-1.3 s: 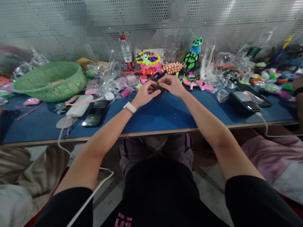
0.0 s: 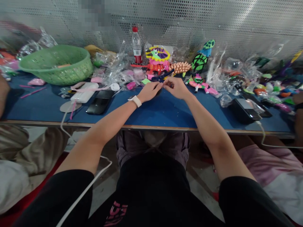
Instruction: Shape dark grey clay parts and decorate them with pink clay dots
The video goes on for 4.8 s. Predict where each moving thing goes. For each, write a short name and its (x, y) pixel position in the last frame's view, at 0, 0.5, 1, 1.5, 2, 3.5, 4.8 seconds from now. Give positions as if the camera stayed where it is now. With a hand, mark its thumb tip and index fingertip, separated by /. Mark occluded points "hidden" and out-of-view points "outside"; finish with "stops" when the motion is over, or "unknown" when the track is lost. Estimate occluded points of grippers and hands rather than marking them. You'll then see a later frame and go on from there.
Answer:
dark grey clay disc: (160, 85) (160, 86) (155, 79) (154, 81) (156, 83) (159, 84) (158, 84)
left hand: (165, 83)/(157, 91) (166, 91)/(161, 87) (164, 82)/(159, 78) (164, 84)/(159, 77) (163, 84)/(159, 81) (160, 82)/(157, 79) (163, 79)/(162, 80)
right hand: (159, 88)/(163, 87) (160, 81)/(162, 79) (155, 88)/(160, 83) (156, 83)/(160, 82) (157, 81)/(161, 83) (158, 81)/(159, 81) (156, 86)/(161, 88)

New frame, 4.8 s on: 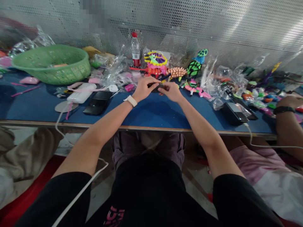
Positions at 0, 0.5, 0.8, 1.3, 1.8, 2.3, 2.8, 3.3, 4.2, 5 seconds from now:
dark grey clay disc: (156, 87) (157, 87) (158, 88) (156, 89) (156, 90) (155, 88) (157, 86) (159, 84) (159, 85) (160, 100)
left hand: (160, 83)/(159, 84) (161, 83)/(159, 83) (161, 83)/(158, 85) (161, 82)/(158, 81) (159, 80)/(156, 82) (158, 79)/(155, 84) (160, 83)/(156, 85) (161, 85)/(156, 86) (162, 84)/(156, 86) (134, 89)/(129, 85)
right hand: (154, 89)/(158, 91) (154, 88)/(157, 89) (153, 89)/(157, 90) (153, 88)/(156, 87) (154, 86)/(156, 85) (154, 87)/(157, 88) (156, 85)/(158, 86) (159, 78)/(156, 79) (159, 81)/(157, 84) (155, 92)/(157, 89)

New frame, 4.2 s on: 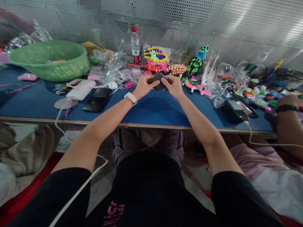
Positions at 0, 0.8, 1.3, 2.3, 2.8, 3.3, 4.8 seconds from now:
dark grey clay disc: (159, 81) (160, 96) (164, 97) (157, 103) stops
small plastic bag of magenta clay: (129, 84) (131, 81) (134, 76) (154, 85) (155, 87) (156, 85) (156, 82)
left hand: (162, 81)/(156, 83) (134, 86)/(128, 82) (136, 79)/(136, 79) (156, 87)/(155, 87) (157, 88)/(156, 89) (160, 85)/(156, 88) (158, 74)/(154, 80)
right hand: (160, 77)/(157, 81) (155, 89)/(157, 86) (157, 97)/(159, 91) (158, 82)/(160, 82) (158, 82)/(160, 83) (159, 79)/(161, 83) (156, 83)/(157, 81)

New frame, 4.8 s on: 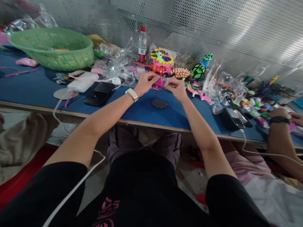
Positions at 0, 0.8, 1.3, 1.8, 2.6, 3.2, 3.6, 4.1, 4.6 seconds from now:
small plastic bag of magenta clay: (160, 83) (161, 82) (163, 80) (163, 80) (148, 77) (158, 77) (158, 83) stops
small piece of pink clay: hidden hidden hidden (168, 81) (183, 77) (171, 84) (171, 87) hidden hidden
right hand: (160, 84)/(161, 82) (160, 83)/(162, 82) (161, 82)/(162, 80) (163, 82)/(163, 82) (186, 71)/(178, 75) (165, 79)/(163, 81) (158, 82)/(161, 83) (162, 81)/(161, 84) (161, 83)/(161, 86)

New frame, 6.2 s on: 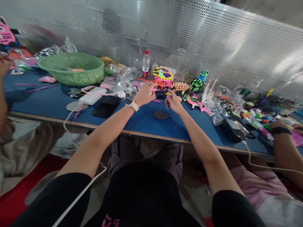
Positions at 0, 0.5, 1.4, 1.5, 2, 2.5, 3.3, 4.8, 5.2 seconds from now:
small plastic bag of magenta clay: (154, 91) (143, 96) stops
small piece of pink clay: (168, 96) (164, 97) (165, 97) (164, 96) (175, 92) (173, 97) (171, 99) (175, 93) (170, 97)
left hand: (151, 93)/(159, 87) (161, 97)/(164, 96) (161, 98)/(163, 98) (159, 98)/(162, 97) (158, 95)/(158, 96) (150, 90)/(155, 91) (153, 91)/(156, 94) (157, 94)/(158, 96) (157, 92)/(155, 94)
right hand: (163, 95)/(163, 91) (158, 94)/(160, 96) (159, 96)/(162, 99) (159, 96)/(161, 100) (171, 89)/(172, 93) (167, 93)/(169, 93) (162, 97)/(163, 94) (171, 90)/(171, 92) (165, 94)/(167, 98)

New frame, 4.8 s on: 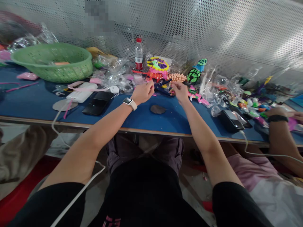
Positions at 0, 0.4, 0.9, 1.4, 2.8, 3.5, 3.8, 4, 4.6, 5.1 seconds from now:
small piece of pink clay: (172, 85) (167, 90) (162, 97) (159, 95) (164, 105) (165, 105) (164, 102) (164, 97) (163, 98) (164, 106)
left hand: (153, 88)/(154, 89) (153, 85)/(150, 88) (154, 83)/(149, 92) (153, 83)/(155, 83) (158, 113)/(158, 106) (158, 108)/(153, 107) (155, 107)/(155, 107) (154, 97)/(157, 97) (150, 94)/(153, 96) (157, 113)/(157, 109)
right hand: (168, 83)/(168, 84) (162, 87)/(164, 91) (156, 96)/(161, 96) (155, 98)/(156, 95) (161, 107)/(162, 106) (163, 107)/(166, 106) (162, 104)/(163, 104) (161, 99)/(162, 99) (161, 102)/(161, 102) (164, 109)/(164, 109)

